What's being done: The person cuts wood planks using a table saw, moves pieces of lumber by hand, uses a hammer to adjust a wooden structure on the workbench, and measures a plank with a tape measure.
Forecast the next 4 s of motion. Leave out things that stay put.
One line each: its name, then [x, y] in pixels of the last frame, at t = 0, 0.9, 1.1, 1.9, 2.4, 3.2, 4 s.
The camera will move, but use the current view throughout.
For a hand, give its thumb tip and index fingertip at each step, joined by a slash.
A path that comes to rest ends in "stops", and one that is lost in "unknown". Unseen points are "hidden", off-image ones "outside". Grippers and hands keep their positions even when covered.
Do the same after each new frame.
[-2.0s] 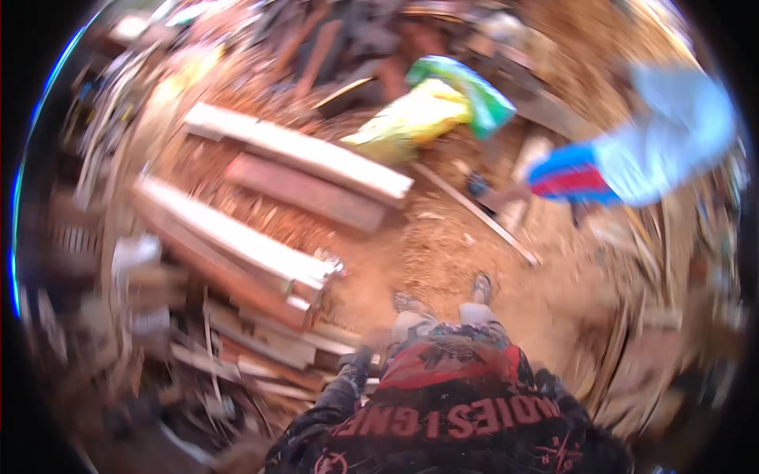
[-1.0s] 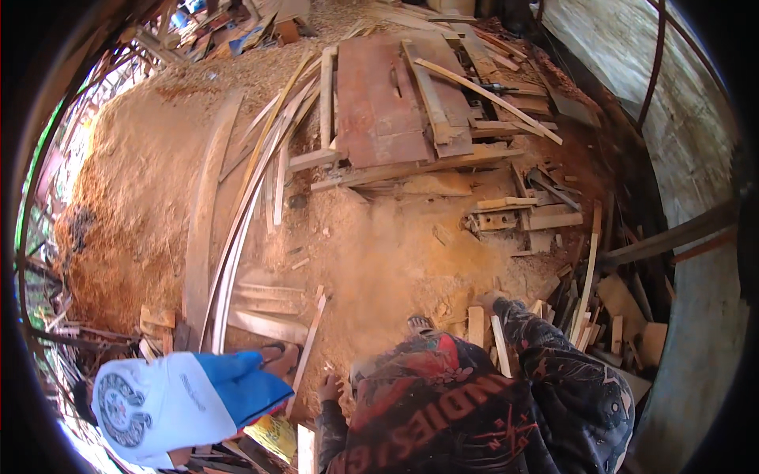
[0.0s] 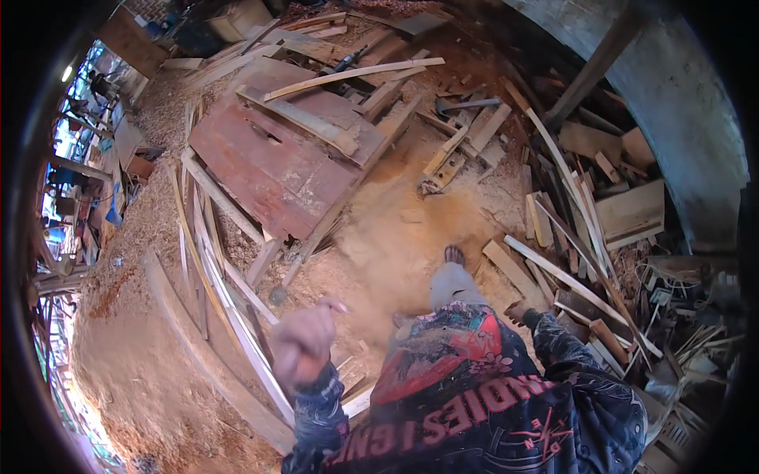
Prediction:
claw hammer: [463, 105] [463, 105] [463, 105] [454, 93] [349, 28] [263, 79] [265, 69]
long squared wooden beam with a grey face: [299, 120] [299, 120] [299, 120] [299, 120] [299, 120] [268, 107] [266, 96]
left hand: [298, 358]/[317, 357] outside [431, 25]/[444, 45] [374, 155]/[371, 160] [326, 115]/[324, 115] [332, 120]/[331, 122] [319, 110]/[319, 111]
right hand: [503, 311]/[505, 313] [509, 144]/[510, 145] [488, 117]/[487, 111] [478, 104]/[473, 96] outside/[352, 2] [240, 54]/[243, 53] [266, 56]/[268, 55]

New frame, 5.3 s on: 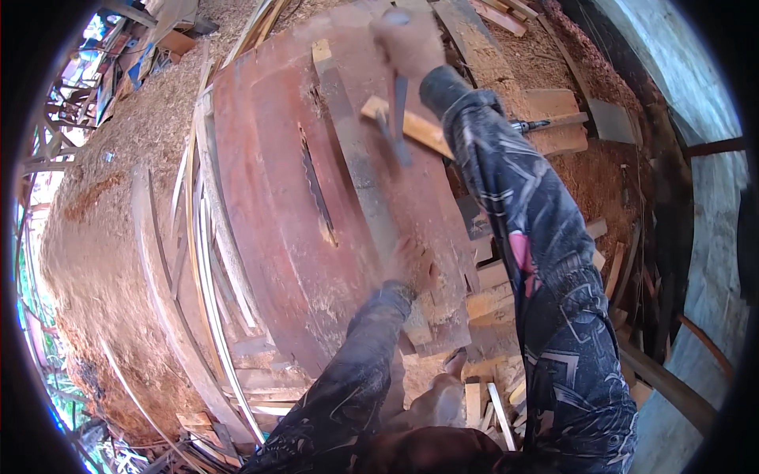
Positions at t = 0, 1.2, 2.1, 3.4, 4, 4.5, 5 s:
claw hammer: [398, 104] [497, 309] [422, 389] [467, 385] [473, 404] [454, 373] [494, 407]
long squared wooden beam with a grey face: [363, 184] [384, 235] [367, 313] [282, 253] [320, 267] [340, 258] [358, 306]
thin pale wooden strip: [436, 139] [538, 166] stops
left hand: [432, 266]/[426, 260] [434, 261]/[427, 256] [358, 410]/[357, 408] [288, 198]/[346, 179] [332, 369]/[302, 348] [346, 303]/[310, 282] [357, 345]/[334, 326]
right hand: [375, 33]/[378, 44] [521, 273]/[524, 275] [401, 381]/[411, 379] [497, 365]/[496, 366] [510, 411]/[500, 403] [456, 393]/[459, 381] [484, 432]/[486, 429]

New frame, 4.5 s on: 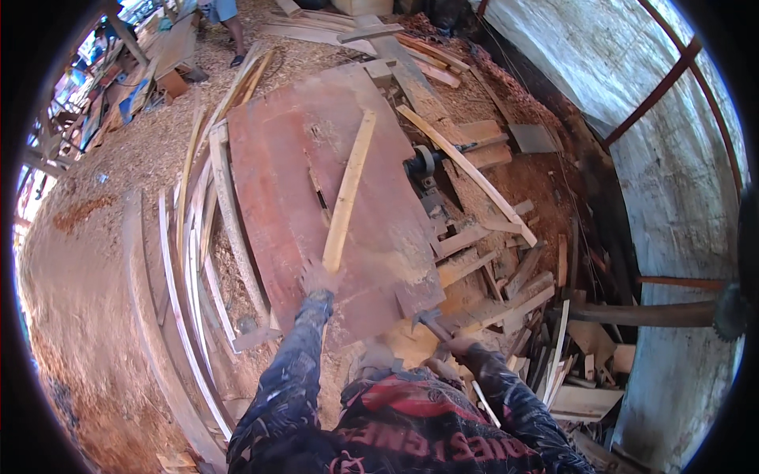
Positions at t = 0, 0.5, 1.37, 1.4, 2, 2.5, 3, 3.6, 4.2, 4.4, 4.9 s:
claw hammer: [436, 329] [480, 348] [500, 221] [496, 212] [498, 191] [490, 214] [480, 235] [544, 274] [560, 323] [550, 335] [523, 334]
long squared wooden beam with a grey face: [338, 231] [353, 267] [459, 321] [458, 322] [464, 318] [466, 314] [458, 332] [330, 309] [389, 290] [373, 284] [379, 282]
left hand: [341, 273]/[312, 260] [354, 305]/[333, 294] [464, 371]/[441, 368] [466, 371]/[442, 368] [468, 375]/[445, 370] [472, 373]/[447, 368] [460, 376]/[436, 375] [408, 330]/[383, 333] [380, 277]/[385, 272] [372, 273]/[381, 274] [366, 331]/[346, 317]
right hand: [443, 346]/[443, 338] [479, 372]/[481, 373] [507, 244]/[508, 244] [504, 237]/[505, 237] [494, 216]/[495, 219] [495, 223]/[498, 219] [488, 249]/[487, 239] [542, 287]/[545, 289] [558, 333]/[554, 338] [546, 347]/[543, 353] [521, 350]/[523, 357]

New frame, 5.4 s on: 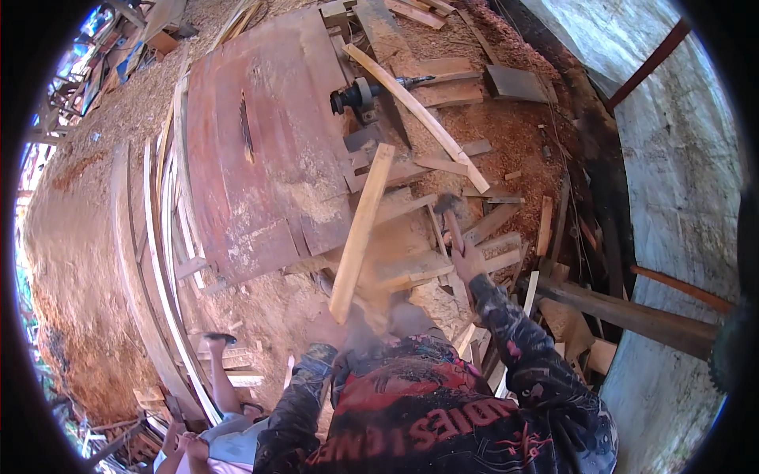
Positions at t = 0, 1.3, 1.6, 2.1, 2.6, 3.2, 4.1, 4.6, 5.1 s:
claw hammer: [454, 229] [427, 147] [407, 126] [411, 136] [444, 215] [303, 213] [299, 219] stops
long squared wooden beam with a grey face: [353, 258] [369, 258] [370, 261] [375, 263] [318, 311] [156, 238] [218, 199] [215, 211] [215, 211]
left hand: [347, 319]/[324, 311] [372, 319]/[348, 316] [371, 321]/[345, 318] [371, 320]/[342, 313] [339, 356]/[314, 346] [224, 283]/[213, 275] [225, 260]/[232, 271] [229, 270]/[231, 277] [214, 269]/[210, 272]
right hand: [454, 248]/[459, 248] [420, 172]/[428, 156] [408, 164]/[417, 151] [412, 162]/[423, 156] [441, 236]/[447, 235] [316, 226]/[316, 215] [355, 252]/[355, 262] [345, 231]/[344, 236] [381, 333]/[385, 343]

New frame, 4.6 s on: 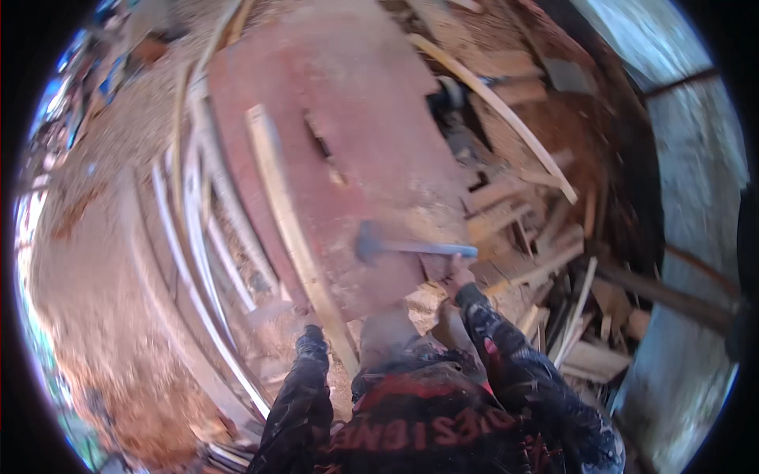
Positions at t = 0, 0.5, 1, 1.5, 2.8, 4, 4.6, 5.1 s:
short flat wooden plank: [551, 225] [551, 225] [551, 225] [554, 217] [298, 325] [391, 413] [361, 428] [379, 428]
left hand: [306, 306]/[307, 311] [296, 314]/[291, 317] [426, 372]/[420, 372] [447, 398]/[442, 401] [358, 437]/[362, 437] [337, 307]/[344, 289] [376, 425]/[353, 424] [388, 436]/[371, 438]
right hand: [452, 249]/[443, 250] [487, 334]/[486, 340] [530, 248]/[532, 245] [521, 224]/[521, 221] [349, 339]/[344, 344] [428, 405]/[409, 412] [392, 347]/[369, 330] [377, 362]/[356, 363]

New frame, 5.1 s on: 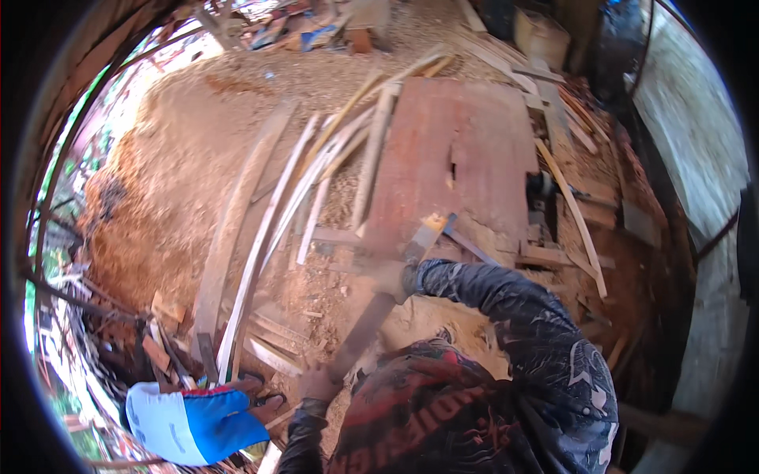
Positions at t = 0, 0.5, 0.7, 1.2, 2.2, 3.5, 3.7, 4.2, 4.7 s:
short flat wooden plank: [377, 308] [481, 244] [515, 223] [507, 161] [420, 308] hidden hidden hidden hidden
orange tape measure: hidden [349, 341] [363, 364] [354, 412] [343, 438] outside outside outside [296, 462]
left hand: [340, 378]/[325, 367] [350, 321]/[348, 320] [368, 355]/[368, 346] [355, 407]/[353, 396] [343, 433]/[343, 428] [304, 471]/[309, 470] outside [305, 473]/outside [291, 460]/[295, 460]
right hand: [401, 299]/[384, 290] [484, 321]/[497, 311] [502, 267]/[515, 266] [505, 174]/[517, 176] [338, 395]/[340, 395] [267, 440]/[266, 437] [280, 419]/[283, 417] [365, 371]/[371, 372] [349, 421]/[352, 421]

